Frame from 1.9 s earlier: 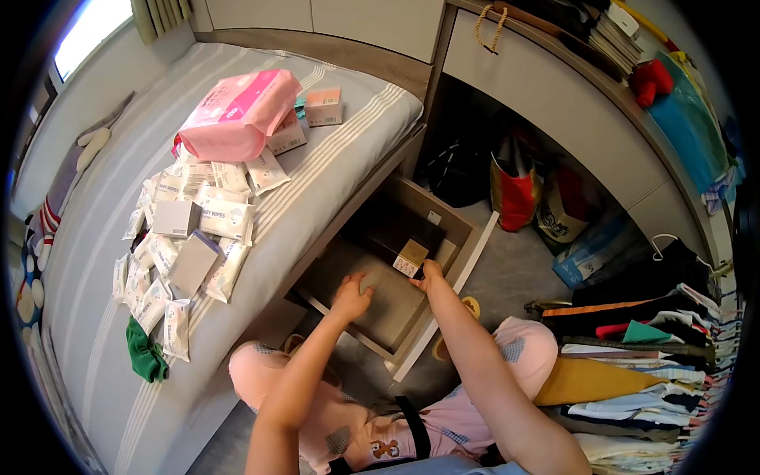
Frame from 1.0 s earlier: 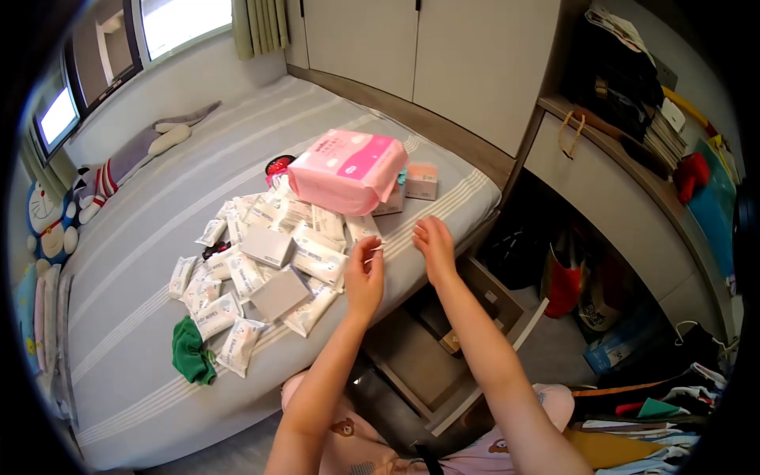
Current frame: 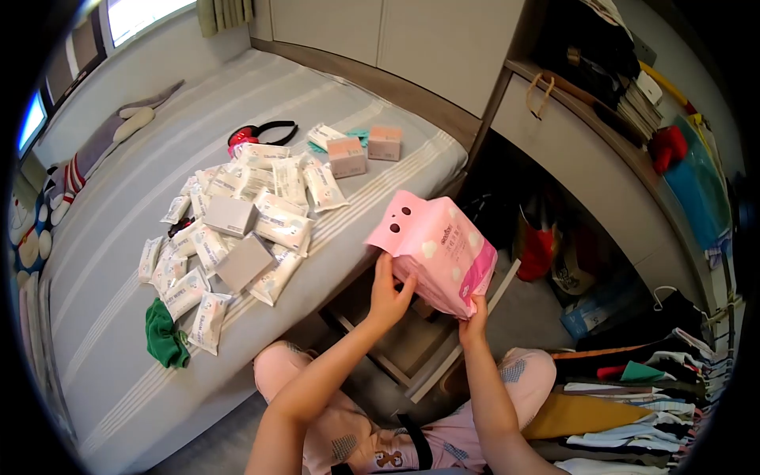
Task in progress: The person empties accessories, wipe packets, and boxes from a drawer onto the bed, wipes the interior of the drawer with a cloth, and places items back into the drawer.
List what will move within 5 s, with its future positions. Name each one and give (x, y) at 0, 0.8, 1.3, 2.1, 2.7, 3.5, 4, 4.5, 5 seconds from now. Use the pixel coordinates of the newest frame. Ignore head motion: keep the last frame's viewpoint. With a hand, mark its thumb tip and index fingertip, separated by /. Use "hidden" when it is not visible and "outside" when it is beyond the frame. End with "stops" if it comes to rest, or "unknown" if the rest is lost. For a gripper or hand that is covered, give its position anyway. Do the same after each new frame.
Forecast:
small peach and grey box: (347, 157) (347, 157) (347, 157) (370, 166) (441, 294) (448, 279) stops
small peach and grey box: (384, 142) (384, 142) (384, 142) (428, 175) (469, 270) (461, 265) stops
left hand: (414, 276)/(394, 249) (409, 294)/(400, 274) (390, 218)/(392, 208) (377, 183)/(357, 157) (441, 314)/(431, 287) (447, 298)/(441, 279) (425, 294)/(426, 286) (250, 276)/(232, 241) (242, 277)/(218, 245)
right hand: (476, 292)/(468, 287) (429, 265)/(436, 260) (413, 182)/(431, 164) (436, 173)/(430, 176) (467, 283)/(486, 265) (464, 273)/(463, 270) (440, 257)/(441, 238) (251, 235)/(254, 207) (224, 219)/(236, 185)

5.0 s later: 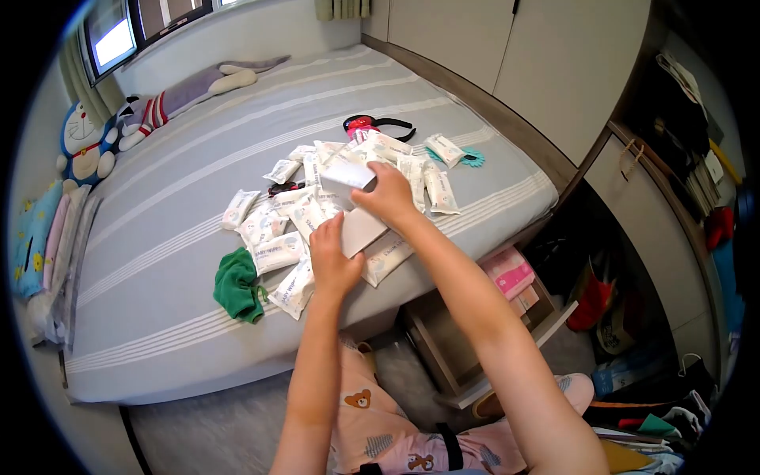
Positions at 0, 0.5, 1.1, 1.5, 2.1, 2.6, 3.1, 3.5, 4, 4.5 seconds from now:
flat grey box with white sides: (360, 230) (492, 321) (495, 342) (524, 320) (499, 341) (510, 335) (513, 333) stops
flat grey box with white sides: (347, 178) (551, 279) (553, 305) (549, 305) (532, 316) stops
bunch of white wipe packets: hidden hidden hidden hidden hidden hidden hidden (390, 252) (370, 232) (374, 235)
left hand: (357, 251)/(345, 214) (490, 323)/(478, 318) (487, 350)/(483, 352) (522, 326)/(514, 327) (498, 353)/(486, 341) (499, 344)/(495, 334) (485, 296)/(491, 292) (392, 264)/(372, 239) (366, 233)/(374, 228) (373, 236)/(363, 226)
right hand: (354, 191)/(371, 164) (561, 286)/(563, 286) (558, 312)/(569, 308) (555, 311)/(567, 307) (545, 315)/(544, 316) (543, 322)/(541, 322) (512, 294)/(512, 287) (426, 230)/(440, 214) (413, 232)/(408, 235) (401, 214)/(412, 205)

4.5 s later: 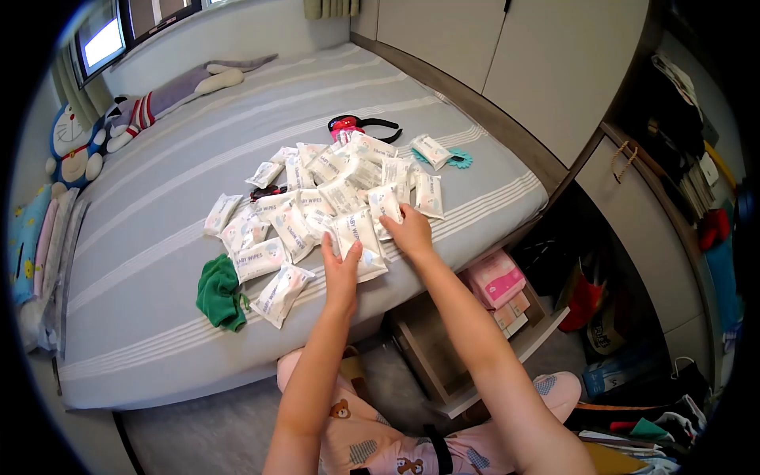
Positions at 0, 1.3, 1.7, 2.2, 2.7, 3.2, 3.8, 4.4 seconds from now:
bunch of white wipe packets: (356, 242) (355, 241) (376, 248) (447, 318) (399, 340) (391, 337) (436, 325) (406, 317)
white wipe packet: hidden hidden hidden hidden (444, 334) (402, 318) (410, 312) hidden
left hand: (355, 243)/(345, 232) (350, 235)/(358, 226) (380, 253)/(379, 239) (452, 326)/(453, 310) (407, 339)/(397, 331) (395, 337)/(390, 331) (438, 337)/(423, 317) (388, 339)/(385, 330)
right hand: (384, 219)/(396, 209) (404, 196)/(422, 181) (405, 246)/(406, 222) (471, 320)/(462, 315) (453, 339)/(451, 334) (414, 332)/(414, 325) (443, 327)/(440, 311) (411, 315)/(419, 312)

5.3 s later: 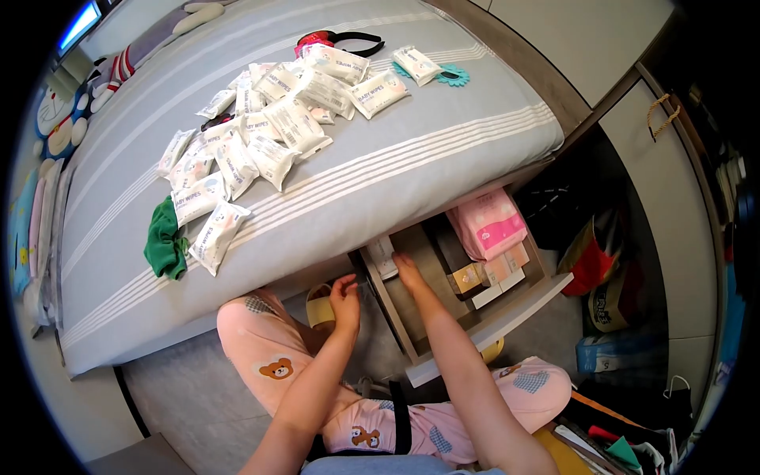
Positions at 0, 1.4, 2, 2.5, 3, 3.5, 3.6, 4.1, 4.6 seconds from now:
thick bunch of white wipe packets: hidden (242, 200) (204, 211) (243, 187) (242, 201) (232, 196) (240, 192) (236, 201) (228, 199)
left hand: (353, 284)/(353, 275) (223, 201)/(242, 183) (201, 211)/(200, 203) (231, 207)/(215, 190) (221, 204)/(226, 186) (212, 191)/(222, 177) (217, 192)/(226, 179) (189, 208)/(226, 179) (226, 199)/(228, 187)
right hand: (397, 251)/(399, 247) (275, 222)/(256, 205) (237, 177)/(254, 145) (241, 212)/(259, 173) (254, 208)/(262, 185) (252, 204)/(256, 181) (267, 186)/(269, 181) (265, 204)/(266, 198) (238, 238)/(216, 217)

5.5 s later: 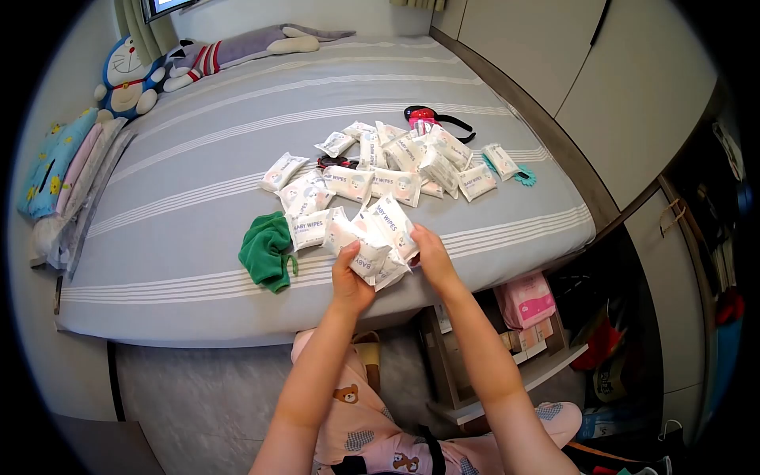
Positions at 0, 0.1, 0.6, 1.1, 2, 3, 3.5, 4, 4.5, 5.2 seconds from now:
thick bunch of white wipe packets: (370, 243) (368, 246) (301, 270) (312, 260) (317, 252) (492, 354) (470, 339) (432, 338) (481, 326) (463, 310)
white wipe packet: hidden hidden hidden hidden hidden hidden (485, 332) (450, 310) (470, 304) hidden
left hand: (358, 244)/(367, 226) (356, 246)/(364, 227) (280, 274)/(287, 250) (298, 263)/(301, 244) (296, 251)/(307, 233) (497, 354)/(498, 353) (478, 342)/(474, 337) (431, 344)/(430, 338) (492, 338)/(480, 321) (477, 330)/(459, 320)
right hand: (411, 234)/(402, 222) (406, 235)/(403, 226) (346, 216)/(352, 198) (346, 243)/(345, 239) (343, 191)/(349, 173) (510, 348)/(506, 342) (483, 342)/(482, 338) (456, 319)/(457, 316) (487, 328)/(483, 320) (471, 302)/(469, 309)

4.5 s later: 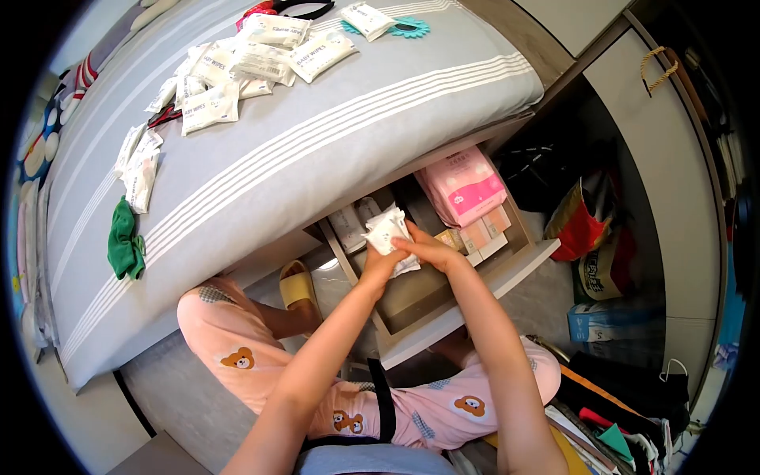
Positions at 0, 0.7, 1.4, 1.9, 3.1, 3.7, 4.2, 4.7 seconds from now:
thick bunch of white wipe packets: (389, 237) (374, 214) (378, 209) (376, 211) (375, 211) (369, 211) (367, 218) (367, 218)
left hand: (406, 251)/(391, 229) (395, 239)/(374, 229) (377, 256)/(383, 229) (375, 257)/(378, 227) (379, 257)/(379, 231) (382, 259)/(374, 228) (388, 258)/(391, 243) (306, 138)/(312, 128)
right hand: (392, 241)/(398, 226) (380, 204)/(390, 210) (382, 212)/(393, 207) (402, 212)/(401, 206) (396, 217)/(397, 207) (382, 232)/(374, 219) (399, 218)/(395, 211) (349, 81)/(355, 73)

